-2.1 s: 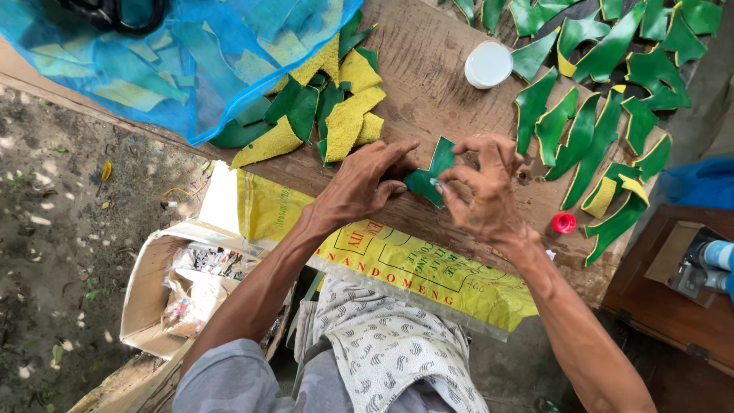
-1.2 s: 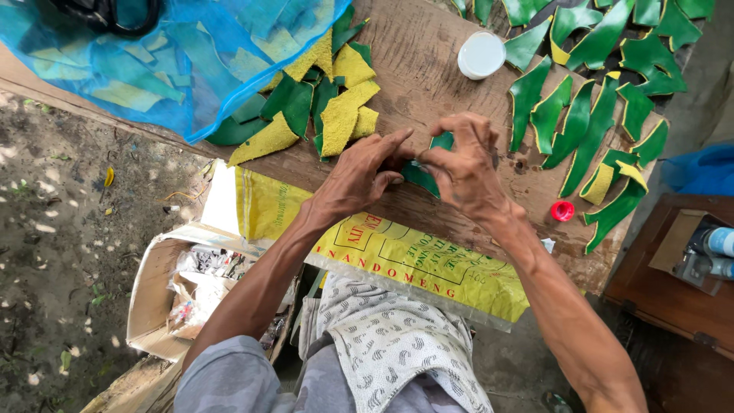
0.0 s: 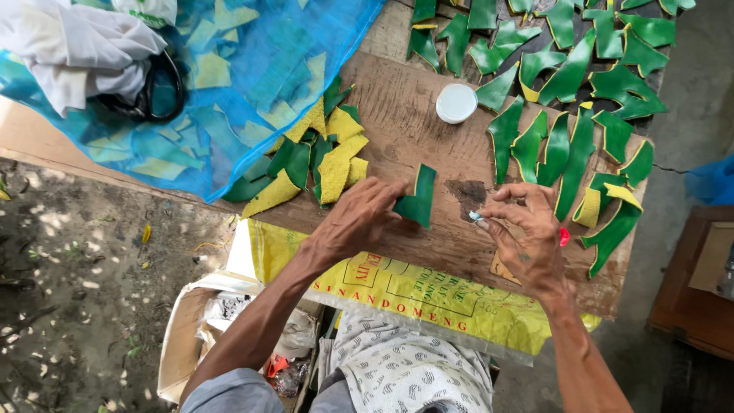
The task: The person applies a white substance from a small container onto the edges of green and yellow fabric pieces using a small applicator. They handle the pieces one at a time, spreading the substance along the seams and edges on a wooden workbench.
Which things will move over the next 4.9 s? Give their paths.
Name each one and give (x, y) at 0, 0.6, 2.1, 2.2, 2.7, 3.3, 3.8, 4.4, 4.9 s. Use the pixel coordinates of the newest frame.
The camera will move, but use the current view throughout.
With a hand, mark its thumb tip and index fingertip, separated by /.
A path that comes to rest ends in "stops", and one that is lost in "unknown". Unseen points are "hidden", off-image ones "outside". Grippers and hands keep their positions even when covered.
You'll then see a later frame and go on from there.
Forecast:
small pale blue applicator wad: (476, 217) (476, 214) (454, 0) (462, 1) (497, 53) (427, 180) (438, 170) (475, 183) (439, 204)
L-shaped green piece: (417, 200) (417, 109) (406, 114) stops
rectangular green strip: hidden hidden (451, 16) (451, 16) (427, 82) (422, 195) (427, 197) (422, 204) (427, 195)
left hand: (398, 218)/(406, 180) (394, 123)/(409, 82) (419, 26)/(401, 10) (415, 32)/(401, 12) (399, 122)/(400, 87) (412, 230)/(405, 198) (415, 235)/(407, 200) (371, 205)/(375, 169) (397, 256)/(416, 230)
right hand: (483, 225)/(482, 214) (485, 223)/(482, 210) outside/(461, 3) outside/(467, 4) (500, 54)/(505, 53) (432, 187)/(436, 181) (439, 176)/(446, 176) (475, 186)/(481, 185) (440, 207)/(441, 203)

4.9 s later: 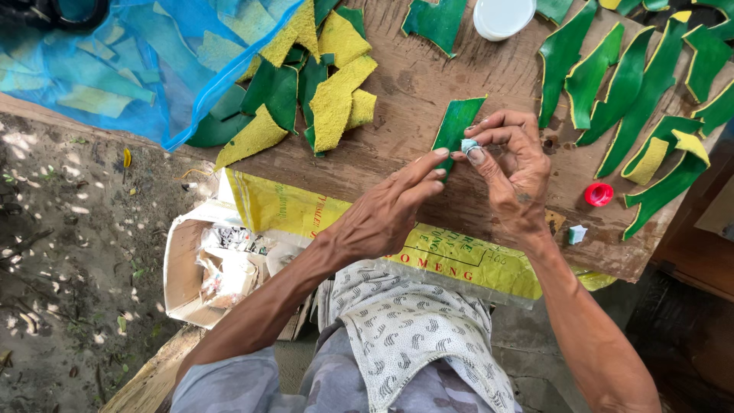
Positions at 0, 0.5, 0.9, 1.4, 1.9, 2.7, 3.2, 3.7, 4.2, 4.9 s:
small pale blue applicator wad: (469, 146) (465, 148) (464, 149) (465, 141) (466, 141) (623, 10) (600, 15) (594, 25) (535, 109) (514, 148)
rectangular green strip: (454, 132) (447, 147) (449, 146) (449, 140) (449, 141) outside outside outside stops
left hand: (411, 206)/(437, 184) (406, 203)/(411, 175) (425, 210)/(438, 180) (410, 169)/(413, 133) (424, 196)/(422, 153) outside outside outside (419, 8)/outside outside
right hand: (470, 150)/(471, 144) (467, 152)/(468, 147) (465, 151)/(468, 146) (468, 147)/(468, 143) (471, 142)/(471, 136) (630, 13)/(638, 5) (604, 21)/(610, 11) (597, 32)/(603, 22) (538, 119)/(551, 109) (515, 160)/(528, 148)

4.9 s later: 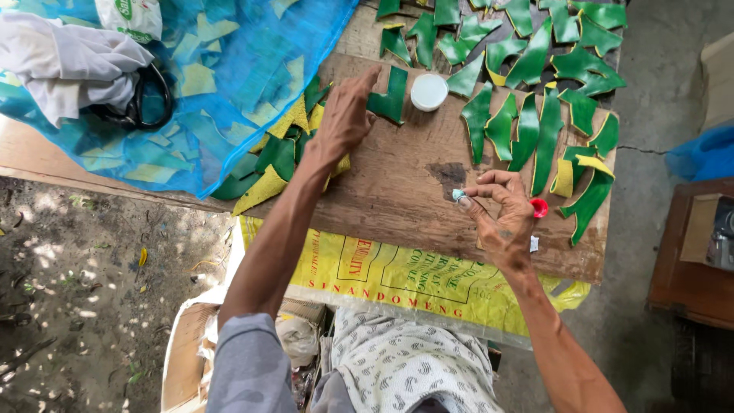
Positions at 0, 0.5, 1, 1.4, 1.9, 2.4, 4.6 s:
small pale blue applicator wad: (459, 195) (458, 197) (435, 215) (421, 224) (367, 210) (344, 209) (344, 209)
left hand: (364, 112)/(376, 62) (371, 110)/(376, 77) (401, 202)/(403, 174) (423, 221)/(435, 198) (374, 204)/(379, 185) (527, 194)/(515, 176) outside
right hand: (460, 202)/(466, 191) (459, 205)/(463, 194) (446, 221)/(448, 208) (444, 227)/(438, 211) (574, 234)/(599, 217) (577, 213)/(613, 196) (635, 48)/(647, 38)

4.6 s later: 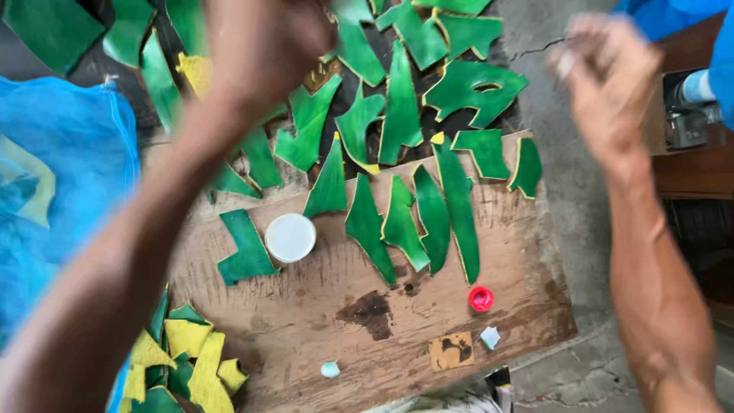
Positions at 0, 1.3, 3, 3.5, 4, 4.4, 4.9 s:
long narrow green strip with yellow tip: (459, 206) (472, 227) outside outside stops
small rounded green piece: (526, 168) (515, 199) hidden hidden hidden hidden hidden
jagged green piece with a hole: (473, 91) (473, 91) (473, 91) (473, 91) (473, 91) (473, 135) (451, 65)
pointed angular green piece: (468, 33) (468, 33) (468, 33) (468, 33) (468, 33) (466, 79) (491, 1)
left hand: (356, 70)/(355, 66) (486, 145)/(480, 149) unknown
right hand: (565, 69)/(577, 55) (512, 207)/(545, 161) outside outside (521, 44)/(529, 17) (485, 89)/(495, 49) (522, 14)/outside

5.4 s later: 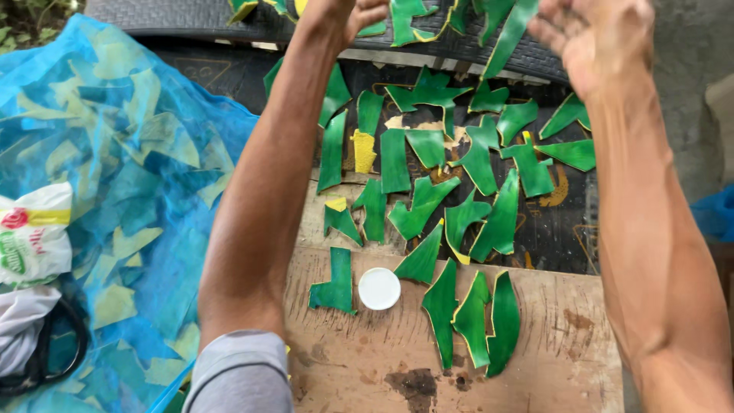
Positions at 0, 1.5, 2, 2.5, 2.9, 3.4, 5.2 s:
wedge-shaped green piece: (571, 154) (558, 99) hidden hidden hidden hidden hidden
branched green piece with small yellow tab: (530, 166) (454, 131) hidden hidden hidden hidden hidden
chevron-shaped green piece: (567, 115) (567, 115) (567, 115) (565, 97) (579, 82) hidden hidden
small tapered green piece: (516, 119) (516, 119) (516, 119) (522, 95) (534, 81) hidden hidden
left hand: outside (439, 98)/(452, 92) outside (497, 109)/(507, 95) (513, 91)/(521, 83) outside (276, 17)/(285, 24)
right hand: (597, 4)/(590, 2) (606, 73)/(608, 59) (582, 9)/outside (589, 108)/(613, 76) (617, 85)/(630, 67) outside/(552, 1) (417, 31)/(411, 29)

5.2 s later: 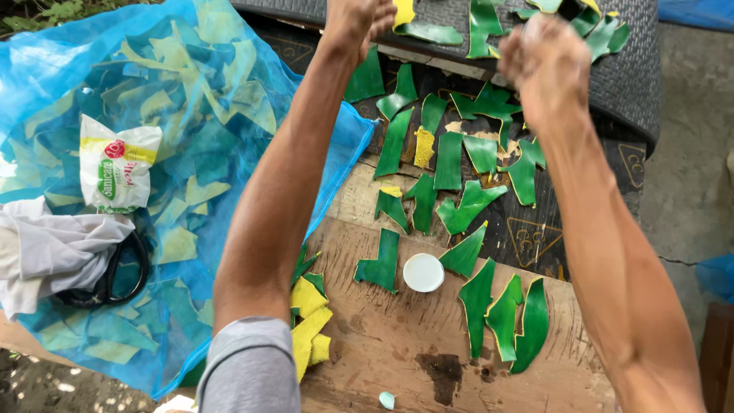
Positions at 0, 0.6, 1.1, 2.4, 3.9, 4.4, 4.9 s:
wavy bright green piece: (505, 317) (505, 317) (505, 317) (505, 317) (481, 172) outside hidden
leaf-shaped dark green piece: (532, 325) (532, 325) (537, 340) hidden hidden hidden hidden
triangular green piece: (464, 254) (464, 254) (464, 254) (464, 254) (382, 167) outside hidden
left hand: outside (466, 293)/(479, 276) (490, 279)/(500, 282) (242, 7)/(253, 8) (378, 153)/(377, 125) outside (299, 83)/(304, 91)
right hand: (537, 30)/(528, 26) (549, 299)/(549, 275) (556, 312)/(548, 288) outside (504, 160)/(497, 151) outside (484, 99)/(476, 95)

